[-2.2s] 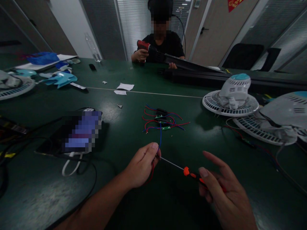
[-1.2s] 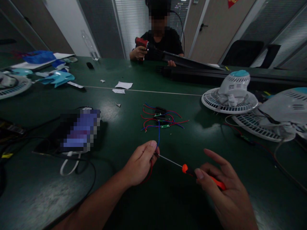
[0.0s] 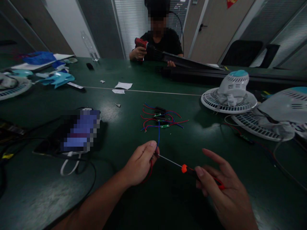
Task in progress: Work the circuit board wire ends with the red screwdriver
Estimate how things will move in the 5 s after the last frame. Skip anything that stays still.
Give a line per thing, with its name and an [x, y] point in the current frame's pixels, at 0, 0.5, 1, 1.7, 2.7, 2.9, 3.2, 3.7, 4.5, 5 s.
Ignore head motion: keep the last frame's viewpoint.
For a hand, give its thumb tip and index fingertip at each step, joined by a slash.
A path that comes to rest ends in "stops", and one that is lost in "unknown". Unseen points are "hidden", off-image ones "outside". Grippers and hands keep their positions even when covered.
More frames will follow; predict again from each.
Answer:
right hand: [198, 166]/[200, 151] [200, 167]/[202, 153] [200, 163]/[198, 153] [199, 167]/[202, 152] [199, 163]/[202, 150] [200, 164]/[203, 151] [199, 165]/[205, 150] [206, 162]/[203, 149] [199, 164]/[203, 150] [204, 160]/[198, 152]

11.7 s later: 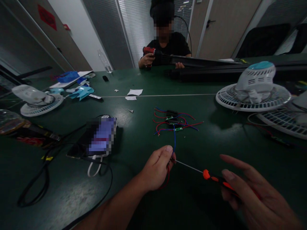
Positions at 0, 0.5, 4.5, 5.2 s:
right hand: [224, 173]/[219, 158] [223, 173]/[221, 157] [226, 174]/[224, 156] [233, 168]/[219, 158]

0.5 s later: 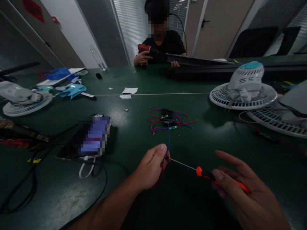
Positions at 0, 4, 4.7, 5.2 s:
right hand: [215, 170]/[214, 154] [217, 170]/[216, 153] [224, 164]/[212, 155] [216, 169]/[214, 154]

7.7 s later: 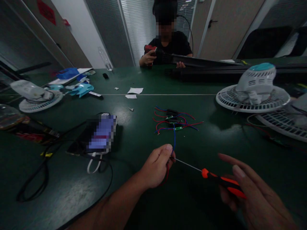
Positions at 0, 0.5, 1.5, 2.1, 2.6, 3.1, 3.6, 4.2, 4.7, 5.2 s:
red and black screwdriver: [210, 176] [209, 175] [212, 164] [217, 148] [201, 149] [206, 148] [243, 146] [279, 142] [244, 148] [194, 158]
small circuit board with red and blue wires: [171, 157] [171, 157] [174, 137] [177, 131] stops
small circuit board with red and blue wires: [277, 142] [277, 142] [277, 142] [277, 142] [277, 142] [277, 142] [277, 142] [284, 143] [227, 149] [167, 148]
left hand: [171, 144]/[175, 160] [170, 144]/[175, 160] [183, 142]/[178, 149] [182, 134]/[181, 130] [179, 133]/[181, 130] [177, 133]/[178, 128] [182, 153]/[181, 156] [185, 166]/[183, 168] [183, 157]/[186, 161] [169, 143]/[174, 150]
right hand: [228, 166]/[216, 156] [219, 170]/[219, 156] [223, 161]/[219, 153] [220, 155]/[212, 145] [203, 158]/[202, 149] [206, 157]/[205, 148] [246, 156]/[242, 147] [285, 145]/[278, 143] [228, 149]/[232, 154] [186, 163]/[183, 156]

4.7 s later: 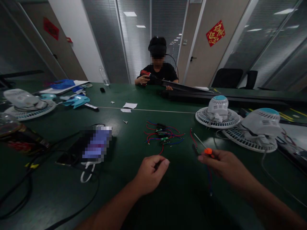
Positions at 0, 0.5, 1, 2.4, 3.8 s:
red and black screwdriver: [209, 153] [176, 162] [183, 168] [178, 173] [184, 171]
small circuit board with red and blue wires: [199, 154] [156, 154] [150, 152] [154, 154] [158, 157]
left hand: [168, 161]/[171, 165] [158, 150]/[162, 156] [152, 147]/[156, 153] [154, 145]/[158, 156] [158, 149]/[161, 161]
right hand: [200, 154]/[203, 158] [170, 165]/[169, 161] [185, 173]/[181, 173] [179, 174]/[174, 177] [189, 164]/[182, 166]

